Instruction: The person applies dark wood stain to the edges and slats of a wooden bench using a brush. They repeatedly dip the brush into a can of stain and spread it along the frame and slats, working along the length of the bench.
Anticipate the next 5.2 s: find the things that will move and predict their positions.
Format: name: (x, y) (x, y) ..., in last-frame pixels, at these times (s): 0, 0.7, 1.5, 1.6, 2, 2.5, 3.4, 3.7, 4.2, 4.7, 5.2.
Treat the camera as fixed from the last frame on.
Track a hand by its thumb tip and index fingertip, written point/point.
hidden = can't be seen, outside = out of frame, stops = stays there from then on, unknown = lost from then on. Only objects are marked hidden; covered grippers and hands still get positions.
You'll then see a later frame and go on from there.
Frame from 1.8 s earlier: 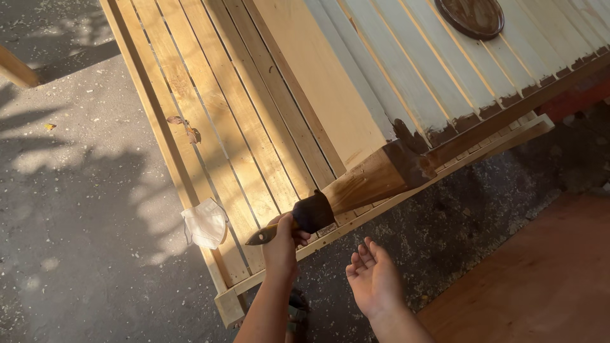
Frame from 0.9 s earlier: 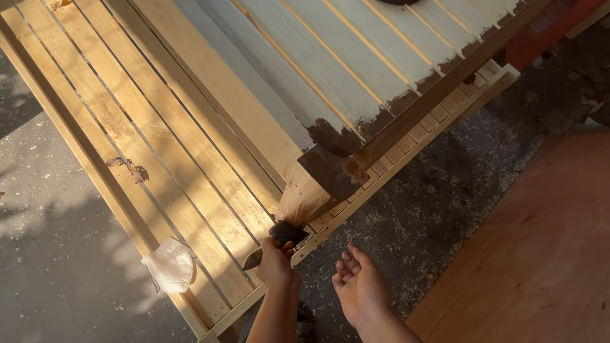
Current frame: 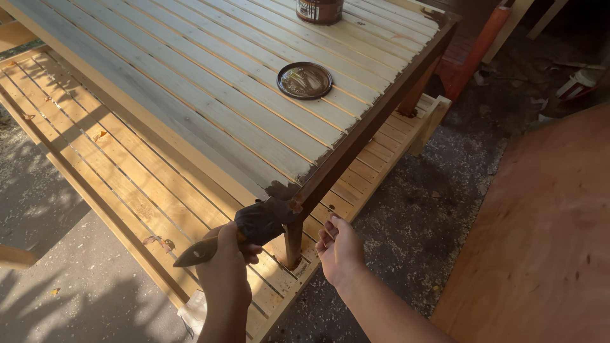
paintbrush with dark bristles: (240, 233) (298, 92) outside outside outside outside (284, 18) (276, 33) outside outside (243, 52)
open can of dark wood stain: (319, 9) (319, 9) (319, 9) (319, 9) (319, 9) (319, 9) (301, 15) (285, 31) (292, 17) (302, 2) (302, 2)
left hand: (231, 225)/(237, 225) (280, 85)/(290, 93) outside outside outside (302, 4)/(290, 2) (293, 27)/(284, 29) (281, 41)/(275, 43) outside outside (224, 63)/(232, 63)
right hand: (336, 218)/(331, 215) (407, 99)/(401, 98) (389, 23)/(383, 23) (381, 19)/(375, 19) (358, 32)/(353, 33) (354, 25)/(344, 33) (307, 13)/(295, 26) (297, 35)/(284, 46) (309, 29)/(293, 38) (321, 29)/(306, 39) (327, 43)/(314, 52)

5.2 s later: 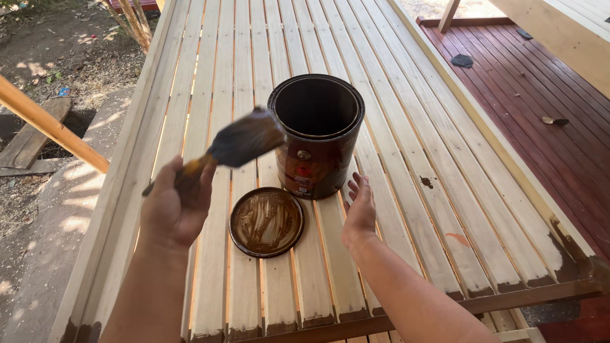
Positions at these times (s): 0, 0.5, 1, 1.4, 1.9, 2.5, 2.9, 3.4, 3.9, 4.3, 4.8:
paintbrush with dark bristles: (217, 154) (228, 225) (226, 211) (242, 213) (252, 222) (227, 210) (224, 216) (267, 203) (276, 204) (252, 198) (262, 212)
left hand: (176, 159)/(190, 162) (214, 219)/(210, 225) (213, 204)/(215, 209) (242, 223)/(240, 221) (257, 230)/(247, 226) (204, 210)/(211, 213) (210, 219)/(214, 219) (272, 202)/(270, 197) (279, 205)/(276, 198) (244, 183)/(246, 190) (266, 200)/(264, 207)
right hand: (366, 180)/(355, 174) (366, 186)/(355, 180) (365, 184)/(353, 178) (356, 190)/(344, 185) (344, 197)/(333, 195) (349, 213)/(337, 210) (351, 218)/(339, 213) (371, 232)/(358, 227) (376, 236)/(362, 232) (367, 231)/(353, 226) (364, 236)/(351, 231)

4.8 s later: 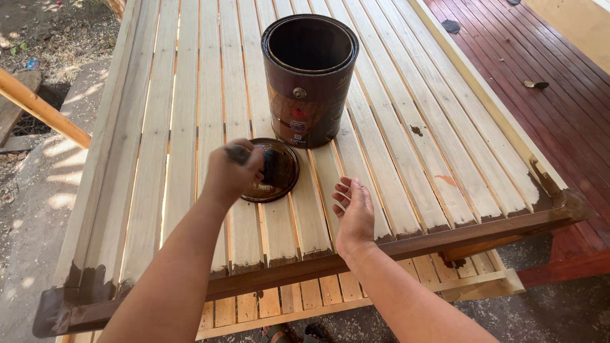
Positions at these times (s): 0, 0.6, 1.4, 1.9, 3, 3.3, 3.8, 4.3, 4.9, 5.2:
paintbrush with dark bristles: (257, 162) (161, 166) (46, 239) (96, 246) (137, 243) (146, 248) (175, 271) (192, 298) (164, 276) (175, 284)
left hand: (261, 150)/(259, 157) (133, 167)/(142, 171) (27, 243)/(27, 247) (87, 232)/(91, 239) (132, 224)/(135, 239) (141, 233)/(144, 243) (174, 267)/(180, 273) (196, 297)/(201, 297) (168, 267)/(171, 276) (184, 270)/(182, 278)
right hand: (357, 183)/(345, 180) (277, 178)/(266, 176) (166, 201)/(157, 199) (155, 229)/(154, 221) (148, 312)/(151, 301) (126, 342)/(128, 329) outside outside outside/(140, 342) outside

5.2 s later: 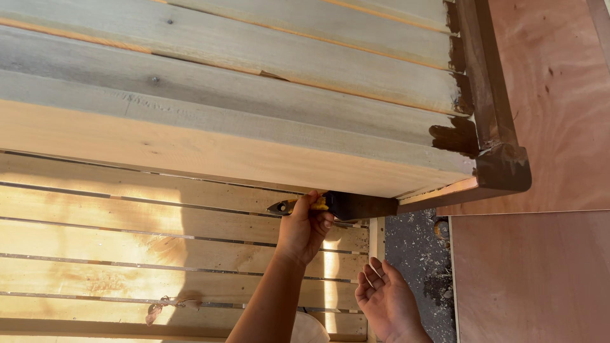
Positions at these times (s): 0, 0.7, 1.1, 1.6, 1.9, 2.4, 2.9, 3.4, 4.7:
paintbrush with dark bristles: (326, 204) (312, 207) (314, 207) (319, 209) (324, 207) (332, 212) (338, 215) (335, 217) (314, 217)
left hand: (311, 193)/(320, 197) (302, 197)/(310, 200) (315, 199)/(317, 201) (316, 200)/(317, 207) (328, 194)/(328, 209) (336, 202)/(332, 207) (340, 213)/(337, 217) (339, 212)/(335, 217) (316, 210)/(316, 216)

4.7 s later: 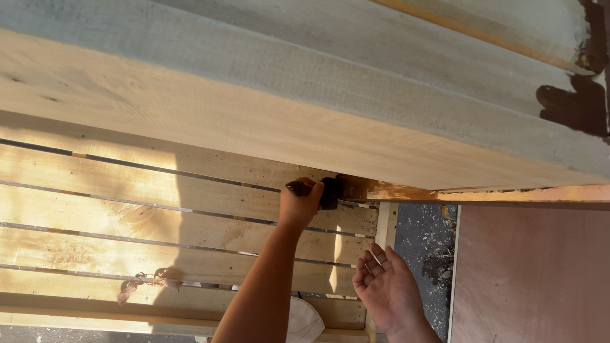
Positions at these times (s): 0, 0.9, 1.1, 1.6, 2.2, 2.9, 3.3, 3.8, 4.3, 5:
paintbrush with dark bristles: (318, 191) (326, 190) (302, 190) (360, 199) (356, 180) (323, 190) (304, 201) (329, 180) (340, 174) (338, 286)
left hand: (321, 183)/(321, 190) (319, 177)/(328, 184) (299, 179)/(306, 188) (367, 183)/(365, 189) (356, 162)/(358, 169) (310, 179)/(321, 185) (302, 188)/(309, 194) (331, 169)/(332, 185) (339, 154)/(341, 163) (346, 327)/(349, 295)
right hand: (388, 249)/(372, 249) (401, 253)/(382, 251) (400, 256)/(382, 256) (397, 252)/(379, 250) (416, 247)/(397, 245) (412, 258)/(392, 255) (407, 256)/(388, 254) (429, 273)/(409, 270) (410, 264)/(389, 261) (343, 301)/(304, 279)

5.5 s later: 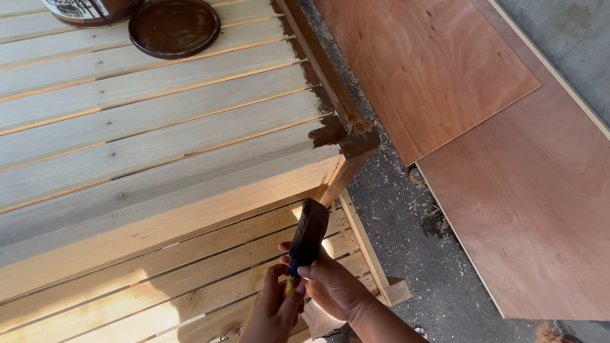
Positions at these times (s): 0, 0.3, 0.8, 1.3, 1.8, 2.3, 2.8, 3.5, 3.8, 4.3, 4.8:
paintbrush with dark bristles: (299, 259) (301, 235) (309, 223) (305, 234) (311, 230) (310, 227) (306, 213) (308, 212) (306, 213) (304, 218) (310, 207)
left hand: (304, 290)/(296, 273) (300, 249)/(303, 241) (306, 235)/(306, 228) (303, 245)/(300, 237) (308, 244)/(304, 237) (308, 242)/(303, 252) (304, 229)/(297, 247) (303, 227)/(295, 246) (306, 227)/(299, 233) (299, 232)/(293, 245) (306, 217)/(297, 239)
right hand: (301, 269)/(288, 241) (327, 251)/(304, 224) (349, 234)/(325, 227) (352, 234)/(328, 228) (358, 234)/(337, 229) (357, 236)/(337, 232) (353, 227)/(330, 223) (360, 226)/(339, 221) (356, 227)/(337, 224) (363, 230)/(343, 227) (364, 222)/(341, 217)

